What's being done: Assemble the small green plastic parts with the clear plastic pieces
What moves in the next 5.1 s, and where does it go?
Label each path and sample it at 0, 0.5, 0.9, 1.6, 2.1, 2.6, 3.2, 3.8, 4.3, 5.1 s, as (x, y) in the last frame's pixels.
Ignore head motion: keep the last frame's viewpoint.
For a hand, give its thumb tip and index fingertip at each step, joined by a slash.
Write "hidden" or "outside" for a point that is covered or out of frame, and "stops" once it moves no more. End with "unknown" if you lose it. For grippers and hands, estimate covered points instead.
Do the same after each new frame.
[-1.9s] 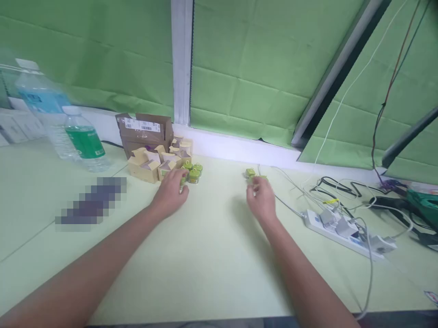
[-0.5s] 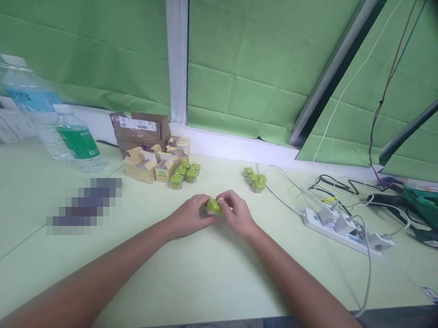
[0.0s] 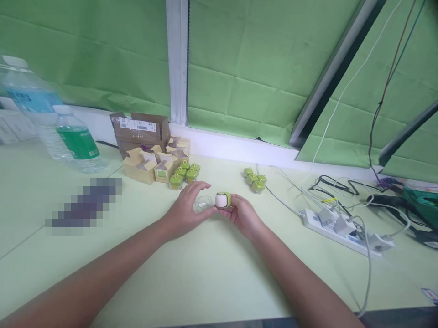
green square plastic lid: (227, 200) (214, 197) (221, 198) (219, 200) (218, 203) (214, 206) (214, 209) (217, 199) (215, 203) (209, 195)
white egg-shaped insert: (221, 200) (214, 204) (213, 204) (215, 211) hidden hidden hidden hidden hidden (206, 201)
left hand: (215, 207)/(211, 189) (215, 208)/(219, 200) (218, 207)/(218, 203) (215, 201)/(215, 196) (216, 208)/(223, 199) (213, 213)/(222, 198) (213, 215)/(222, 201) (217, 200)/(219, 189) (215, 208)/(221, 191) (211, 204)/(212, 181)
right hand: (226, 200)/(226, 197) (220, 197)/(213, 196) (218, 200)/(216, 193) (217, 205)/(216, 197) (217, 213)/(215, 198) (214, 217)/(211, 202) (211, 222)/(209, 206) (218, 208)/(216, 193) (214, 211)/(213, 198) (215, 207)/(212, 191)

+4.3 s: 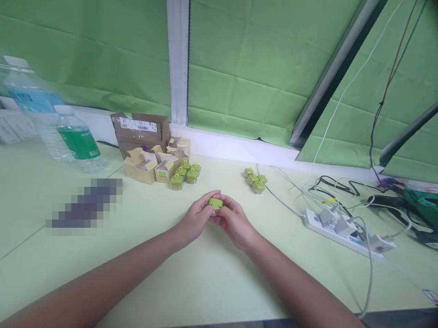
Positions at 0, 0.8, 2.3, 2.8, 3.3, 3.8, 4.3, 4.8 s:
green square plastic lid: (216, 203) (209, 195) (217, 195) (218, 197) (223, 199) (221, 197) (225, 196) (225, 196)
white egg-shaped insert: hidden (207, 202) (210, 200) (210, 202) (215, 203) (212, 199) (200, 193) (188, 194)
small yellow-green ring handle: hidden (212, 188) hidden hidden hidden (228, 198) (231, 193) (232, 194)
left hand: (215, 208)/(221, 192) (211, 204)/(212, 181) (211, 208)/(217, 188) (211, 210)/(218, 191) (212, 212)/(222, 192) (214, 207)/(222, 193) (204, 196)/(202, 187) (194, 198)/(193, 187)
right hand: (215, 211)/(214, 198) (215, 207)/(213, 191) (214, 207)/(217, 197) (216, 210)/(221, 198) (218, 210)/(218, 204) (218, 203)/(217, 199) (226, 196)/(224, 196) (225, 197)/(224, 196)

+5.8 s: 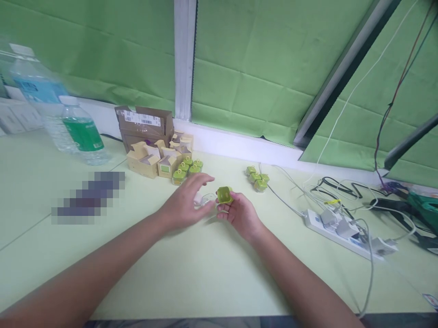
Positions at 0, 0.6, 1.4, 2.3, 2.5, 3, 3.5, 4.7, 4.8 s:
green square plastic lid: (224, 195) (215, 197) (215, 196) (214, 198) (215, 199) (218, 194) (215, 195) (225, 205) (224, 207)
left hand: (213, 201)/(214, 182) (218, 206)/(221, 187) (220, 207)/(220, 188) (217, 209)/(222, 190) (219, 209)/(222, 190) (215, 202)/(217, 199) (216, 200)/(217, 204) (212, 195)/(213, 198) (212, 193)/(212, 196)
right hand: (229, 192)/(222, 195) (223, 197)/(222, 190) (219, 200)/(215, 197) (219, 202)/(215, 198) (224, 194)/(216, 196) (224, 195)/(219, 191) (216, 204)/(217, 192) (227, 202)/(221, 199) (227, 204)/(220, 203)

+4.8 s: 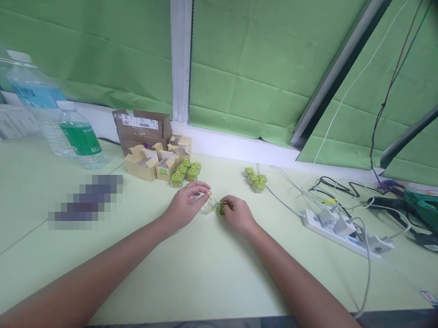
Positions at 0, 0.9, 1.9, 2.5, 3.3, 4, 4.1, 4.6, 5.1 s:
green square plastic lid: (222, 209) (217, 210) (217, 210) (217, 210) (222, 207) (222, 215) (221, 217) (221, 216) (223, 200)
small yellow-green ring handle: (210, 196) (217, 200) (218, 198) (218, 196) (231, 187) (228, 193) (226, 195) (219, 205) hidden
left hand: (211, 195)/(211, 198) (213, 200)/(214, 192) (212, 201)/(214, 201) (216, 202)/(214, 201) (215, 210)/(221, 210) (217, 219)/(226, 223) (218, 221)/(227, 218) (215, 211)/(199, 218) (220, 209)/(212, 198)
right hand: (226, 206)/(219, 205) (220, 206)/(214, 199) (220, 204)/(217, 196) (216, 202)/(214, 200) (230, 190)/(228, 189) (228, 195)/(224, 196) (227, 197)/(222, 196) (224, 207)/(217, 209) (230, 197)/(223, 193)

